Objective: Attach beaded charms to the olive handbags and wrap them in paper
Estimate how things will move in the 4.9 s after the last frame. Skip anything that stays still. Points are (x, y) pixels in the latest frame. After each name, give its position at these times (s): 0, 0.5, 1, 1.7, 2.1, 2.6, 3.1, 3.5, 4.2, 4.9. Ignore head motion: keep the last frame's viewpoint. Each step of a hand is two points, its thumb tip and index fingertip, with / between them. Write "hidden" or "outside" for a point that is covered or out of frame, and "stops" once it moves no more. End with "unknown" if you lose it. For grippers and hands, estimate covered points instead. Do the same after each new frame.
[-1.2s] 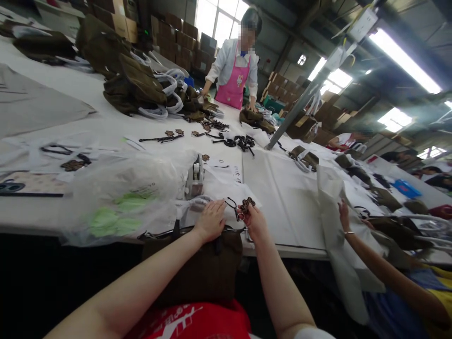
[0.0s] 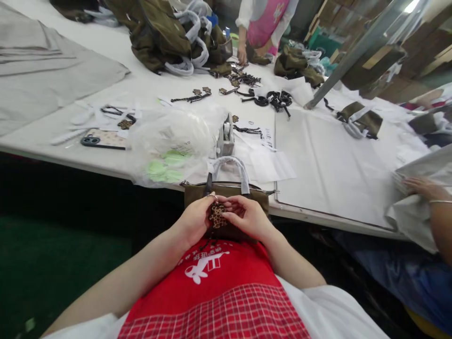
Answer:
beaded flower charm with cord: (218, 216) (222, 209) (234, 201) (226, 208) (230, 208) (228, 208) (228, 207) (232, 212) (242, 212) (243, 205)
left hand: (219, 197)/(225, 201) (217, 198)/(224, 192) (226, 206)/(227, 199) (229, 203)/(223, 197) (224, 203)/(223, 194) (226, 215)/(231, 197) (229, 211)/(230, 212) (229, 206)/(229, 207) (250, 190)/(244, 185) (251, 191)/(247, 195)
right hand: (223, 217)/(224, 204) (227, 210)/(225, 201) (240, 198)/(236, 196) (229, 208)/(229, 204) (235, 202)/(233, 206) (236, 202)/(233, 207) (235, 204)/(233, 203) (235, 204)/(236, 208) (252, 205)/(257, 215) (245, 193)/(244, 199)

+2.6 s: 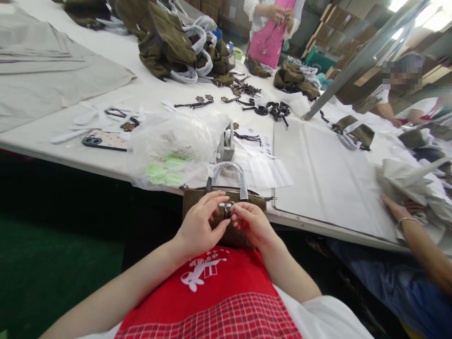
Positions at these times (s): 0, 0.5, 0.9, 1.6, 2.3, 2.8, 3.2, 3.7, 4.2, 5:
beaded flower charm with cord: (227, 213) (228, 212) (231, 216) (241, 217) (242, 210) (243, 206) (244, 205) (242, 206) stops
left hand: (225, 220)/(230, 202) (228, 216)/(229, 217) (228, 210)/(228, 211) (248, 196)/(243, 191) (250, 197)/(246, 201) (243, 195)/(238, 199) (239, 198)/(234, 202) (241, 197)/(236, 201) (233, 191)/(227, 188) (224, 200)/(224, 197)
right hand: (235, 207)/(232, 212) (234, 208)/(232, 208) (234, 209)/(235, 213) (251, 211)/(255, 221) (244, 199)/(243, 205) (248, 203)/(245, 211) (249, 203)/(246, 211) (249, 198)/(243, 207) (269, 171)/(267, 170) (259, 150)/(255, 152)

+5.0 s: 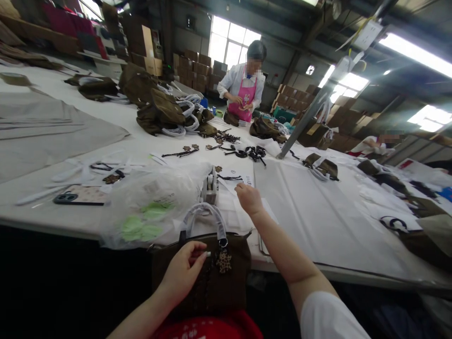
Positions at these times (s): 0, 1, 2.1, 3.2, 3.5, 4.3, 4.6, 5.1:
beaded flower charm with cord: (224, 261) (227, 261) (217, 269) (218, 265) (222, 264) (218, 262) (214, 263) (214, 261)
left hand: (205, 253)/(206, 249) (225, 277)/(226, 281) (221, 262)/(219, 258) unknown
right hand: (240, 192)/(237, 194) (240, 257)/(241, 260) (230, 256)/(227, 259) (227, 253)/(224, 257) (228, 250)/(226, 254) (224, 252)/(222, 257) (222, 251)/(220, 256) (226, 250)/(223, 239)

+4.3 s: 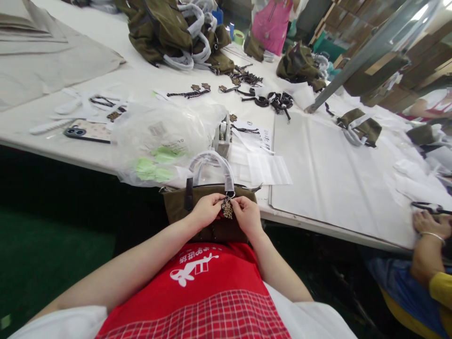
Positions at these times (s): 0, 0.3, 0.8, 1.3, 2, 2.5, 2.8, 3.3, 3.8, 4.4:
left hand: (225, 202)/(230, 201) (227, 193)/(227, 201) (229, 193)/(228, 198) (223, 187)/(222, 190) (224, 202)/(224, 204) (228, 197)/(230, 199) (228, 198)/(230, 198) (228, 194)/(229, 196) (233, 196)/(230, 197) (232, 205)/(234, 210)
right hand: (233, 201)/(231, 205) (231, 200)/(228, 203) (235, 199)/(233, 189) (234, 196)/(229, 192) (232, 201)/(227, 200) (231, 194)/(230, 198) (231, 196)/(230, 199) (232, 194)/(230, 196) (238, 208)/(235, 201) (236, 210)/(231, 208)

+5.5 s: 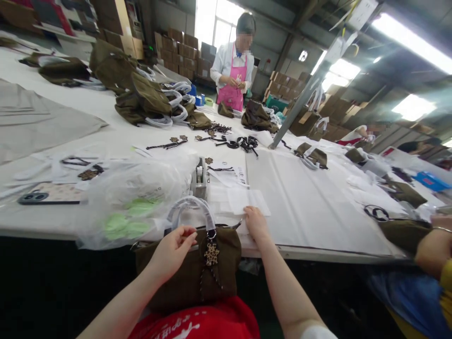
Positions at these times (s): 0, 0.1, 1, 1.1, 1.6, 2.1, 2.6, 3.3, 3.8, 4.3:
small white wrapping paper sheet: (249, 202) (247, 200) (176, 260) (170, 266) (142, 300) (172, 295) (173, 296) (189, 295) (183, 289) (183, 287)
left hand: (198, 234)/(197, 234) (197, 234)/(197, 235) (170, 219)/(191, 235) (178, 231)/(187, 235) (159, 264)/(165, 260) (181, 267)/(191, 263) (195, 257)/(200, 259) (206, 258)/(199, 255) (194, 251)/(194, 253) (207, 271)/(205, 276)
right hand: (249, 216)/(244, 209) (251, 213)/(246, 209) (216, 272)/(201, 268) (213, 275)/(199, 269) (206, 260)/(215, 233) (220, 253)/(212, 240) (213, 252)/(209, 243) (214, 253)/(214, 247) (214, 250)/(218, 242) (211, 246)/(213, 242)

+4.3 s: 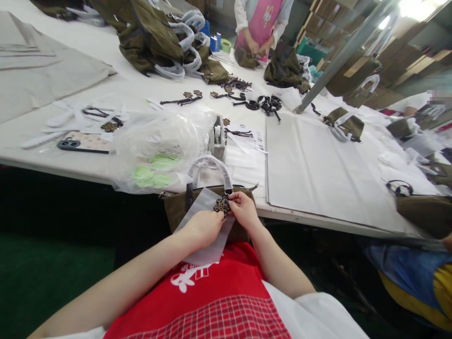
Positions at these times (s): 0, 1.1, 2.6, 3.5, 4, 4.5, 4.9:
beaded flower charm with cord: (222, 205) (229, 206) (231, 207) (229, 209) (226, 214) (225, 222) (222, 225)
small white wrapping paper sheet: (205, 229) (215, 233) (225, 232) (228, 230) (228, 234) (229, 235) (226, 233)
left hand: (225, 221)/(222, 224) (223, 200)/(226, 204) (234, 198)/(233, 199) (232, 201)/(232, 199) (232, 199)/(228, 197) stops
right hand: (228, 202)/(229, 199) (228, 200)/(232, 196) (231, 210)/(233, 200) (246, 205)/(250, 212) (228, 199)/(232, 205) (229, 204)/(225, 207) (223, 229)/(223, 214)

